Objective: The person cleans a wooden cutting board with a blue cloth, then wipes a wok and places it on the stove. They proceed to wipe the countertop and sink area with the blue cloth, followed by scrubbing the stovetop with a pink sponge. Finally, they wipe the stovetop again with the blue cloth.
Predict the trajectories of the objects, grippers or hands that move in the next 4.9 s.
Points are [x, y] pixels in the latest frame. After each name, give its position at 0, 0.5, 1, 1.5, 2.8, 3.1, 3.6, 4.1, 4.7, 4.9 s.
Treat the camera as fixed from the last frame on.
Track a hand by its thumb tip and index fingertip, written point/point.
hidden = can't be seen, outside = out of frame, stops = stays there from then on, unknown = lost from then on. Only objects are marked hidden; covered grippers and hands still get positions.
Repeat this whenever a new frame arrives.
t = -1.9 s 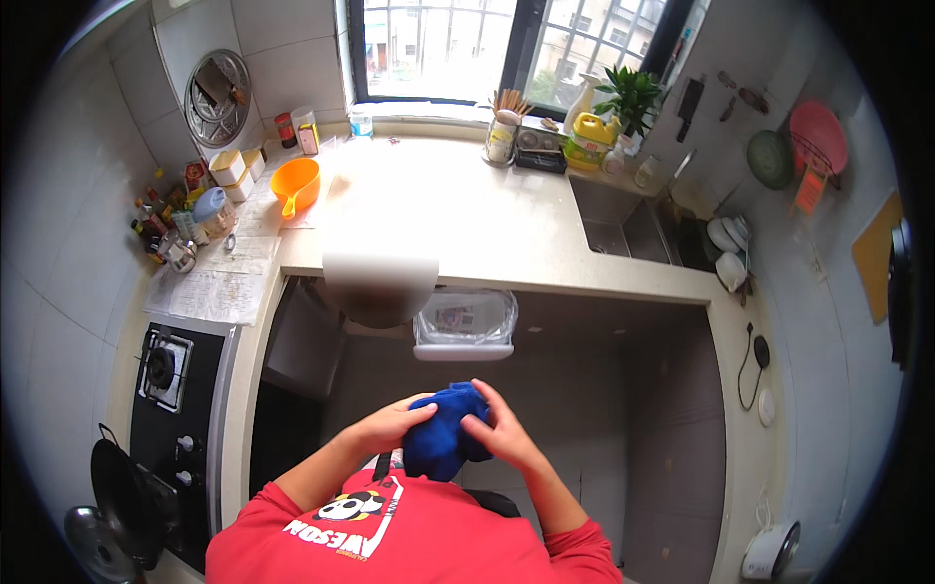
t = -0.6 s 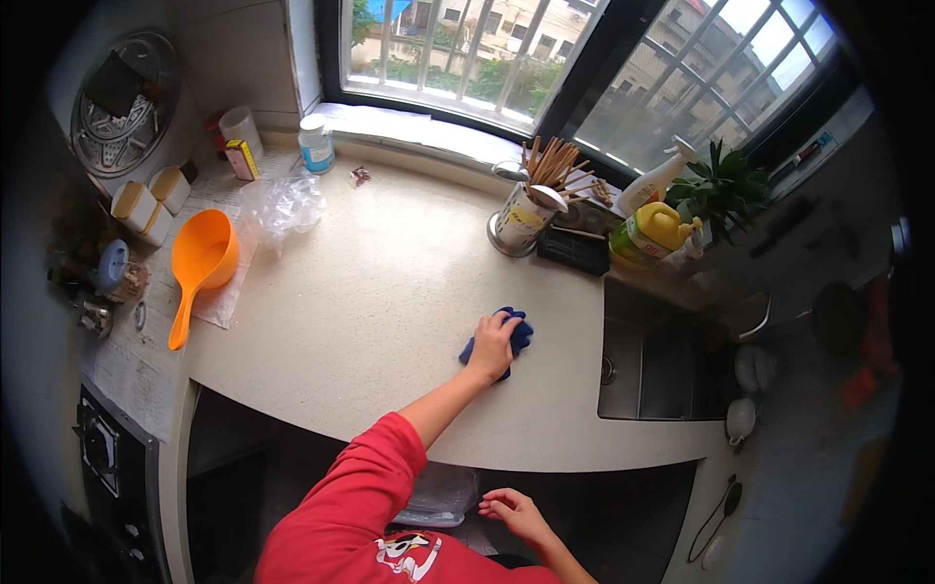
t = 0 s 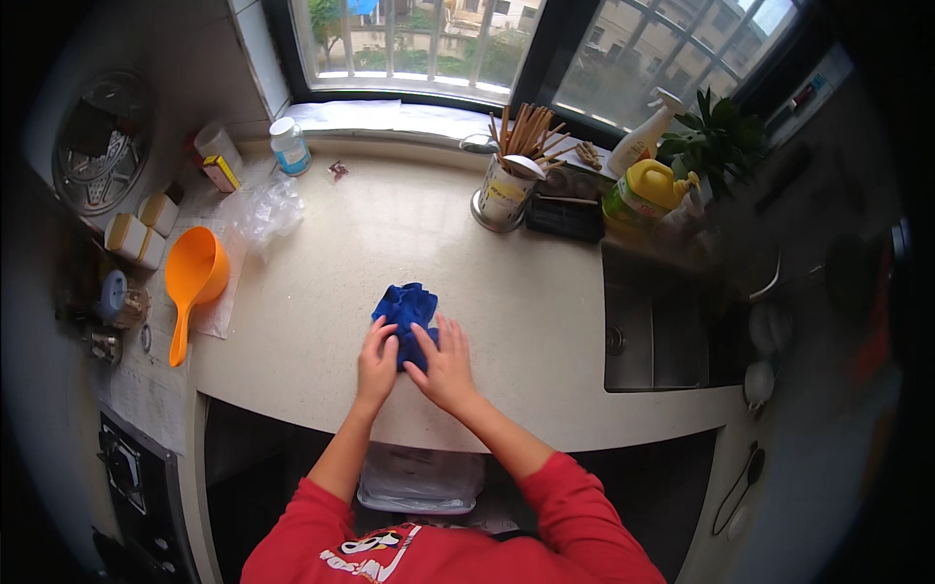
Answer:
blue cloth: [406, 321] [532, 284] [453, 422] [503, 409] [678, 398] [637, 394] [657, 413] [655, 410] [672, 411] [659, 409]
left hand: [396, 340]/[395, 325] [317, 437]/[319, 428] [418, 455]/[421, 448] [426, 479]/[429, 473] [620, 400]/[623, 399] [607, 417]/[610, 415] [585, 430]/[588, 428] [586, 437]/[589, 433] [612, 438]/[615, 432] [606, 442]/[607, 436]
right hand: [412, 363]/[420, 327] [519, 299]/[520, 277] [454, 433]/[438, 423] [516, 426]/[503, 417] [676, 419]/[676, 405] [641, 408]/[635, 400] [653, 425]/[648, 412] [647, 428]/[642, 414] [662, 421]/[660, 407] [640, 417]/[638, 406]

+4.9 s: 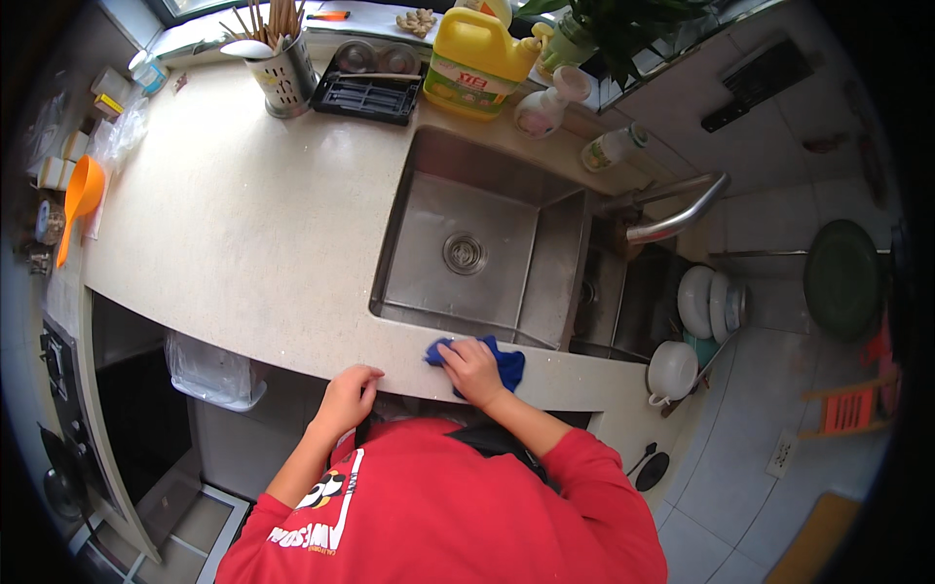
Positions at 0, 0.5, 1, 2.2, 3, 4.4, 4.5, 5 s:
blue cloth: [479, 362] [475, 362] [487, 369] [531, 260] [494, 154] [502, 322] [531, 318] [679, 323]
left hand: [373, 382]/[379, 375] [355, 374]/[361, 365] [347, 374]/[354, 367] [359, 357]/[365, 353] [311, 383]/[315, 379] [472, 330]/[512, 315] [501, 325]/[541, 314] [660, 319]/[664, 281]
right hand: [448, 365]/[443, 349] [444, 361]/[440, 346] [466, 368]/[461, 354] [540, 245]/[555, 238] [494, 150]/[508, 143] [512, 351]/[521, 323] [551, 333]/[570, 317] [708, 327]/[693, 298]

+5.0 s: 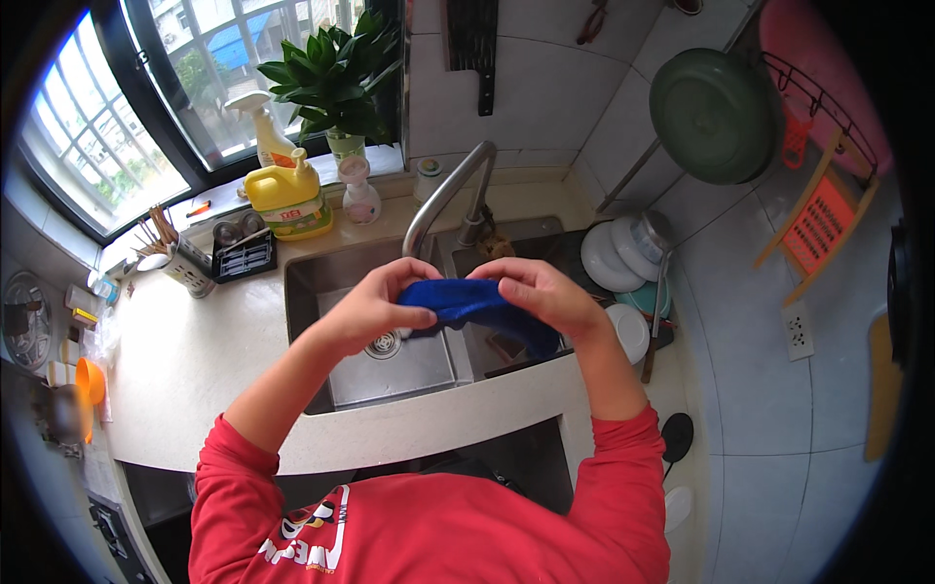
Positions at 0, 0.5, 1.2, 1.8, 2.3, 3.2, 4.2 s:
blue cloth: [470, 307] [468, 257] [470, 219] [455, 203] [455, 203] [455, 203] hidden
pink sponge: hidden hidden hidden hidden [497, 307] [229, 384] [132, 536]
left hand: [438, 315]/[439, 281] [435, 230]/[434, 221] [432, 212]/[422, 203] [313, 378]/[314, 377] [300, 466]/[301, 464] outside unknown
right hand: [492, 293]/[474, 276] [566, 206]/[560, 201] [493, 138]/[496, 141] [499, 351]/[505, 330] [511, 295]/[490, 297] [220, 365]/[210, 379] [127, 537]/[129, 532]

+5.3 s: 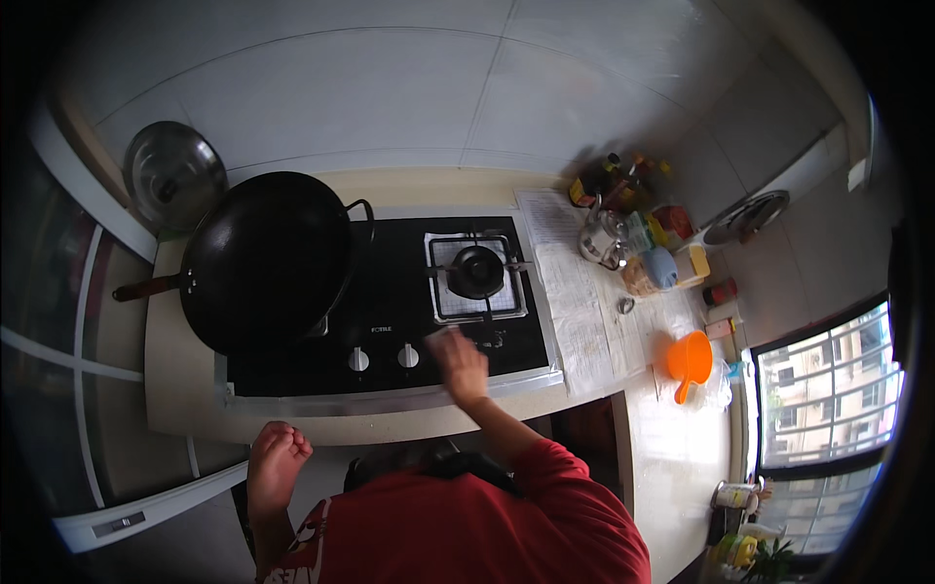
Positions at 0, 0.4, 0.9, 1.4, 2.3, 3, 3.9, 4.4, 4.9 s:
pink sponge: [443, 340] [530, 335] [534, 292] [514, 227] [348, 233] [373, 336] [405, 235] [402, 279] [434, 341]
left hand: [289, 435]/[290, 430] [315, 412]/[317, 406] [348, 402]/[350, 398] [344, 412]/[345, 408] [307, 439]/[309, 438] [309, 432]/[312, 434] [285, 441]/[284, 439] [279, 434]/[282, 432] [292, 423]/[294, 417]
right hand: [454, 359]/[457, 335] [530, 349]/[527, 328] [532, 303]/[529, 289] [509, 231]/[514, 230] [344, 246]/[340, 234] [383, 325]/[367, 329] [403, 246]/[404, 237] [399, 297]/[406, 281] [445, 364]/[438, 347]

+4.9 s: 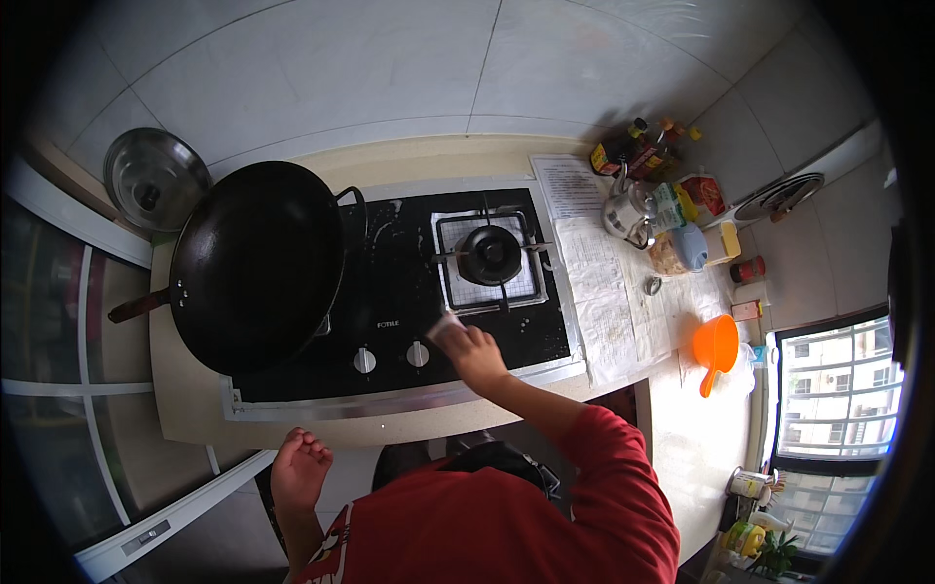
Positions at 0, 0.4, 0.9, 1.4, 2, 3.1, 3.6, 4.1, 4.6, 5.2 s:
pink sponge: [444, 330] [419, 314] [357, 217] [355, 327] [411, 310] [418, 374] [322, 385] [302, 365] [255, 338] [241, 325]
left hand: [297, 438]/[298, 432] [303, 439]/[304, 434] [277, 469]/[282, 474] [292, 461]/[294, 464] [286, 462]/[290, 465] [326, 513]/[328, 514] [306, 523]/[309, 525] [224, 521]/[223, 521] [203, 509]/[201, 509] [196, 455]/[196, 455]
right hand: [457, 354]/[449, 336] [421, 331]/[413, 320] [348, 234]/[345, 227] [373, 333]/[357, 339] [421, 323]/[407, 317] [422, 390]/[413, 377] [329, 399]/[320, 386] [313, 374]/[302, 364] [258, 357]/[252, 335] [249, 344]/[237, 321]

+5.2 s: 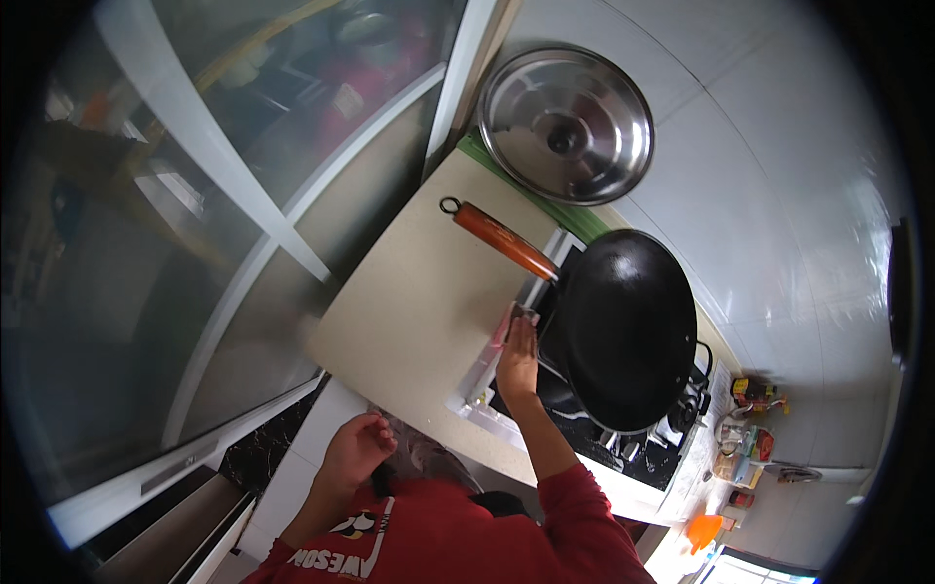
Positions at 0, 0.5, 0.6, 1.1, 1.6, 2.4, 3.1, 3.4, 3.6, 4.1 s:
pink sponge: [516, 324] [557, 252] [565, 246] [554, 252] [475, 386] [524, 375] [587, 406] [614, 382] [622, 345] [641, 296]
left hand: [372, 417]/[373, 418] [344, 371]/[345, 370] [340, 366]/[340, 366] [345, 358]/[346, 360] [387, 366]/[389, 367] [453, 396]/[453, 396] [530, 478]/[533, 477] [549, 456]/[548, 455] [547, 452]/[549, 455] [546, 471]/[551, 474]
right hand: [506, 345]/[517, 319] [552, 260]/[570, 248] [558, 253]/[577, 242] [541, 259]/[551, 250] [468, 410]/[477, 382] [517, 397]/[525, 374] [577, 419]/[589, 399] [600, 401]/[605, 382] [609, 363]/[612, 346] [629, 306]/[633, 291]

